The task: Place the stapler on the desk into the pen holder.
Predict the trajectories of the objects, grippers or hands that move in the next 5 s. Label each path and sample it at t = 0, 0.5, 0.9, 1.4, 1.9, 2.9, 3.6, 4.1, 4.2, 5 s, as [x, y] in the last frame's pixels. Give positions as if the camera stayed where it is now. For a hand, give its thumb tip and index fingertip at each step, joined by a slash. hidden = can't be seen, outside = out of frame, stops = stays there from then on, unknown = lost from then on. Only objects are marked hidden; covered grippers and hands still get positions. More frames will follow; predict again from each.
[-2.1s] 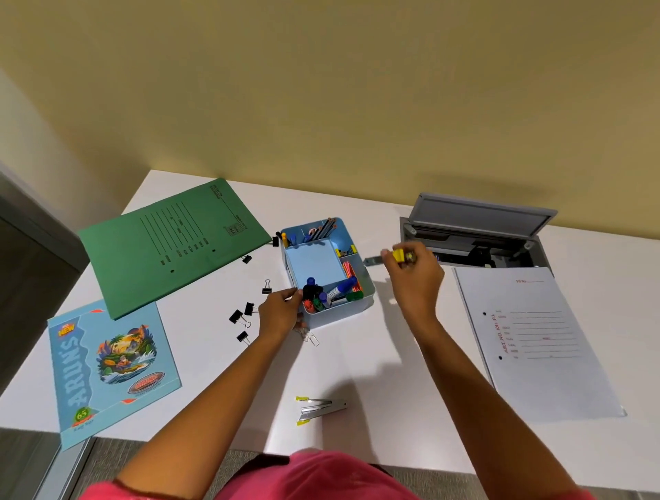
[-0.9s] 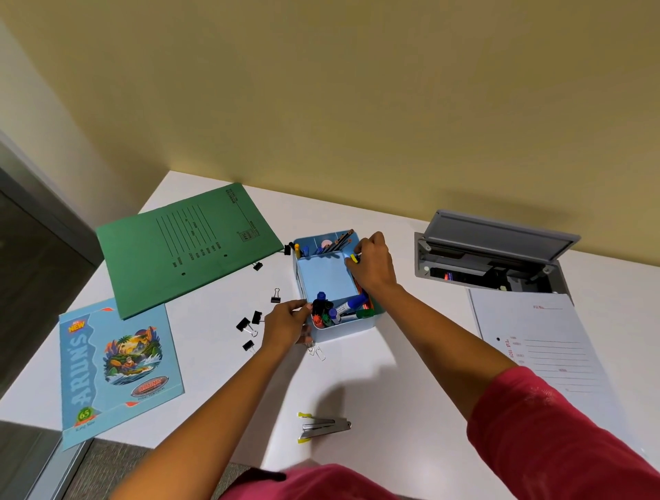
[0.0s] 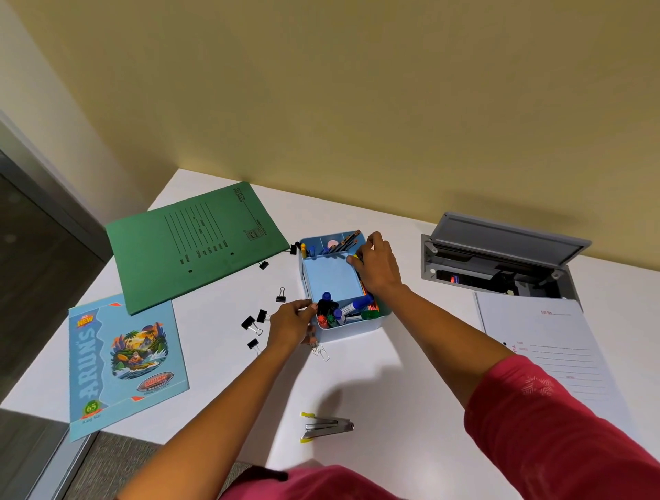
yellow and silver stapler: [327, 427] [327, 427] [327, 427] [327, 427] [319, 428] [386, 334] [382, 239] [358, 247] [359, 247] [357, 255]
right hand: [352, 255]/[362, 254] [363, 262]/[358, 248] [366, 263]/[359, 249] [383, 261]/[370, 248] [315, 438]/[318, 400] [384, 344]/[395, 317] [373, 237]/[389, 224] [352, 250]/[357, 242] stops

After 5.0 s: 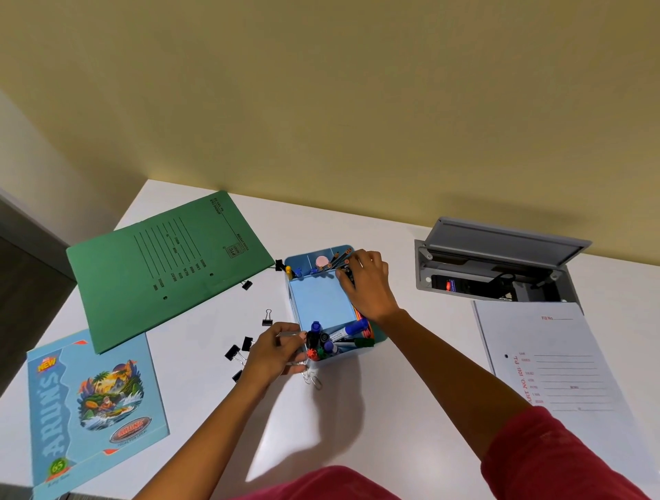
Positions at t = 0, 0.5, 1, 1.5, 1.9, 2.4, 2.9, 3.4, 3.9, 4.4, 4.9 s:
bunch of dark pencils: [338, 260] [335, 259] [335, 256] [333, 255] [326, 255] hidden hidden hidden [332, 260] [335, 259] [340, 265]
blue and yellow pens: [296, 272] [296, 272] [296, 272] [296, 272] [296, 272] [300, 273] [289, 258] stops
left hand: [303, 334]/[301, 330] [305, 334]/[302, 330] [305, 334]/[302, 331] [305, 333]/[301, 330] [306, 334]/[301, 331] [305, 333]/[301, 329] [294, 282]/[280, 253] [292, 281]/[279, 256] [300, 291]/[279, 268] [298, 291]/[285, 273] [301, 302]/[295, 320]
right hand: [341, 267]/[347, 260] [317, 270]/[330, 242] [325, 263]/[323, 258] [323, 262]/[318, 259] [328, 250]/[326, 252] [334, 283]/[330, 269] [308, 282]/[305, 270] [322, 247]/[321, 239] [315, 270]/[329, 251] [323, 258]/[334, 251] [388, 316]/[394, 309]

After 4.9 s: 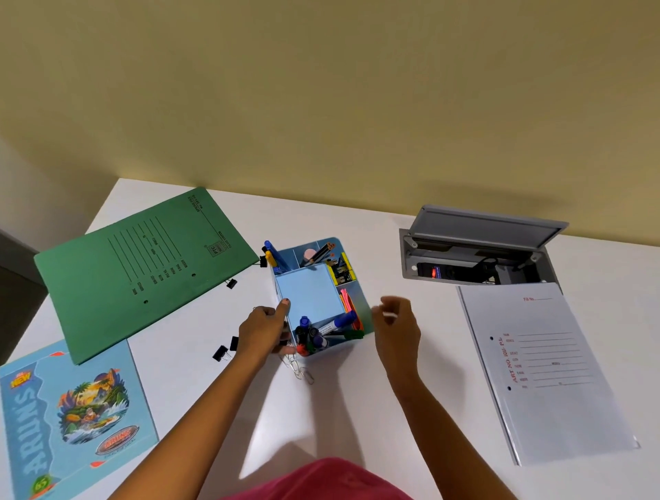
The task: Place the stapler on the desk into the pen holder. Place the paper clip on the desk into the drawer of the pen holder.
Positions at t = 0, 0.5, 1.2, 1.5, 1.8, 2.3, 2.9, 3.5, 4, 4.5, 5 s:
light blue pen holder: [319, 299] [317, 298] [319, 296] [318, 295] [318, 294] [316, 293] [340, 293] [358, 301] [357, 301] [361, 299] [362, 298]
bunch of colored markers: [321, 334] [321, 334] [309, 337] [306, 335] [306, 334] [312, 336] [363, 328] [410, 321] stops
left hand: [287, 299]/[283, 317] [289, 299]/[285, 314] [289, 301]/[286, 314] [289, 300]/[284, 314] [287, 299]/[285, 313] [290, 301]/[287, 316] [333, 326]/[338, 332] [366, 332]/[372, 337] [288, 312]/[294, 308] [306, 315]/[312, 322] [307, 356]/[311, 366]
right hand: [376, 307]/[382, 300] [337, 330]/[343, 307] [288, 375]/[301, 312] [293, 342]/[303, 317] [286, 342]/[303, 316] [305, 332]/[318, 311] [345, 328]/[338, 317] [413, 341]/[417, 329] [409, 343]/[401, 339] [411, 336]/[398, 335] [358, 337]/[347, 332]

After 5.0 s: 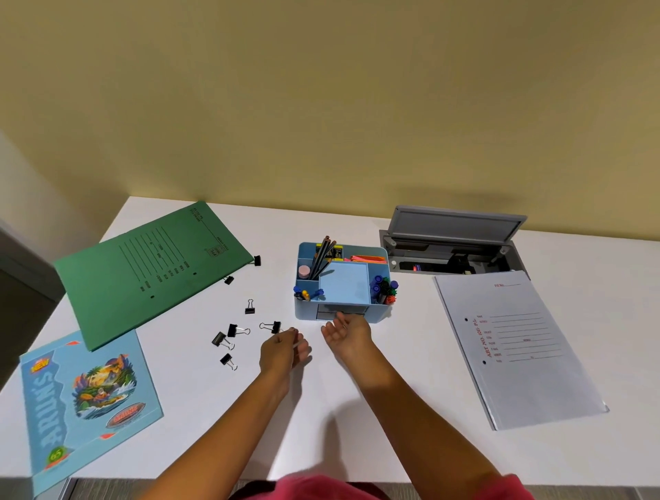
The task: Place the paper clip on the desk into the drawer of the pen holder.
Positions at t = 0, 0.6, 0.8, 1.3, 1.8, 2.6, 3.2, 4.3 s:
clear plastic drawer: [341, 309] [343, 320] [342, 328] stops
silver paper clip: [298, 357] [298, 357] [298, 357] [298, 357] [298, 357] [299, 362] [342, 326] [344, 329]
left hand: [296, 333]/[299, 340] [302, 336]/[302, 348] [312, 331]/[315, 342] [291, 335]/[299, 345] [254, 392]/[249, 374] [248, 403]/[247, 371] [249, 395]/[251, 368] [271, 357]/[280, 341]
right hand: [341, 315]/[331, 312] [340, 335]/[334, 330] [337, 350]/[331, 342] [334, 370]/[330, 363] [301, 372]/[297, 365] [307, 365]/[309, 368] [349, 330]/[346, 328] [283, 376]/[279, 352]

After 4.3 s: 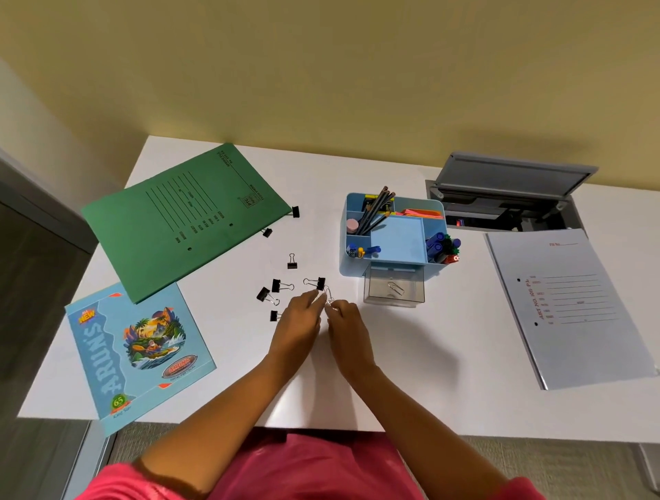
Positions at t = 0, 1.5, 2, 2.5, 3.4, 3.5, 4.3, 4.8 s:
silver paper clip: [329, 305] [364, 330] [382, 313] [399, 286] hidden hidden hidden hidden
silver paper clip: hidden hidden [368, 336] [368, 336] [368, 336] [368, 336] [364, 337] [398, 285]
left hand: [319, 314]/[326, 298] [301, 323]/[312, 320] [309, 321]/[319, 325] [328, 311]/[335, 318] [385, 273]/[383, 273] [374, 273]/[378, 275] [295, 332]/[302, 334] [297, 320]/[303, 319]
right hand: [331, 333]/[326, 309] [369, 335]/[367, 330] [392, 315]/[390, 309] [406, 278]/[404, 277] [406, 338]/[402, 329] [401, 337]/[397, 330] [374, 344]/[370, 344] [404, 285]/[407, 286]

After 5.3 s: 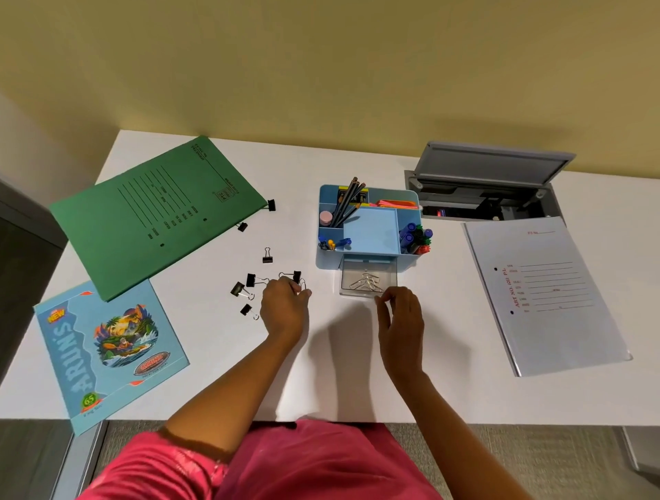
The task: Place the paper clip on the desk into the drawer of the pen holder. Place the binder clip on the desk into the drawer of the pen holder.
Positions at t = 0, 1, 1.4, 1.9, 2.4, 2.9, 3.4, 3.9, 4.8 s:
clear plastic drawer: [368, 278] [368, 278] [368, 278] [368, 278] [367, 278] [368, 270] [366, 261] stops
clear plastic drawer: hidden hidden hidden hidden hidden hidden hidden [366, 266] [366, 285]
silver paper clip: [303, 286] [353, 272] [361, 273] hidden hidden hidden hidden hidden hidden
left hand: [307, 291]/[300, 295] [348, 262]/[345, 266] [354, 258]/[349, 260] [329, 269]/[329, 275] [336, 278]/[342, 285] [340, 279]/[339, 275] [339, 284]/[344, 263] [325, 281]/[334, 267] [335, 296]/[336, 284]
right hand: [381, 300]/[385, 297] [380, 307]/[381, 304] [393, 300]/[395, 297] [403, 300]/[407, 298] [395, 297]/[392, 294] [390, 285]/[392, 280] [379, 274]/[370, 267] [374, 303]/[367, 275] [381, 312]/[369, 312]

